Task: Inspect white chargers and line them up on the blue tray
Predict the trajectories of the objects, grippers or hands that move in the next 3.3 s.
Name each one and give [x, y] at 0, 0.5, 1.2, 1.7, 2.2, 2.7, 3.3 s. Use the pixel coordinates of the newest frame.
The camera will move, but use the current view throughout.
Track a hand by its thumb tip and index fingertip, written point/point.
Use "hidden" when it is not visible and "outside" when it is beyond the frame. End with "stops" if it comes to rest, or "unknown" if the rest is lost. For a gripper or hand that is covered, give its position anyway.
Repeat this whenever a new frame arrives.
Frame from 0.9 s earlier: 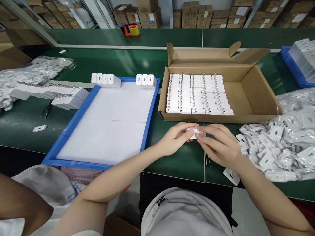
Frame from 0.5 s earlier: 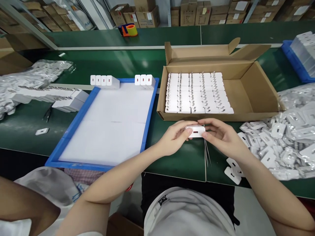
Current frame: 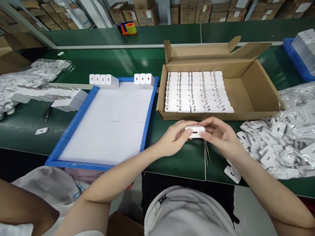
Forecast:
left hand: [193, 130]/[200, 125] [193, 134]/[201, 125] [193, 130]/[200, 123] [192, 131]/[198, 123] [194, 136]/[200, 124] [193, 132]/[198, 124] [193, 134]/[201, 123]
right hand: [200, 133]/[201, 126] [201, 136]/[201, 127] [207, 125]/[202, 120] [201, 133]/[196, 121] [201, 135]/[198, 121] [199, 134]/[198, 125] [205, 134]/[209, 119]

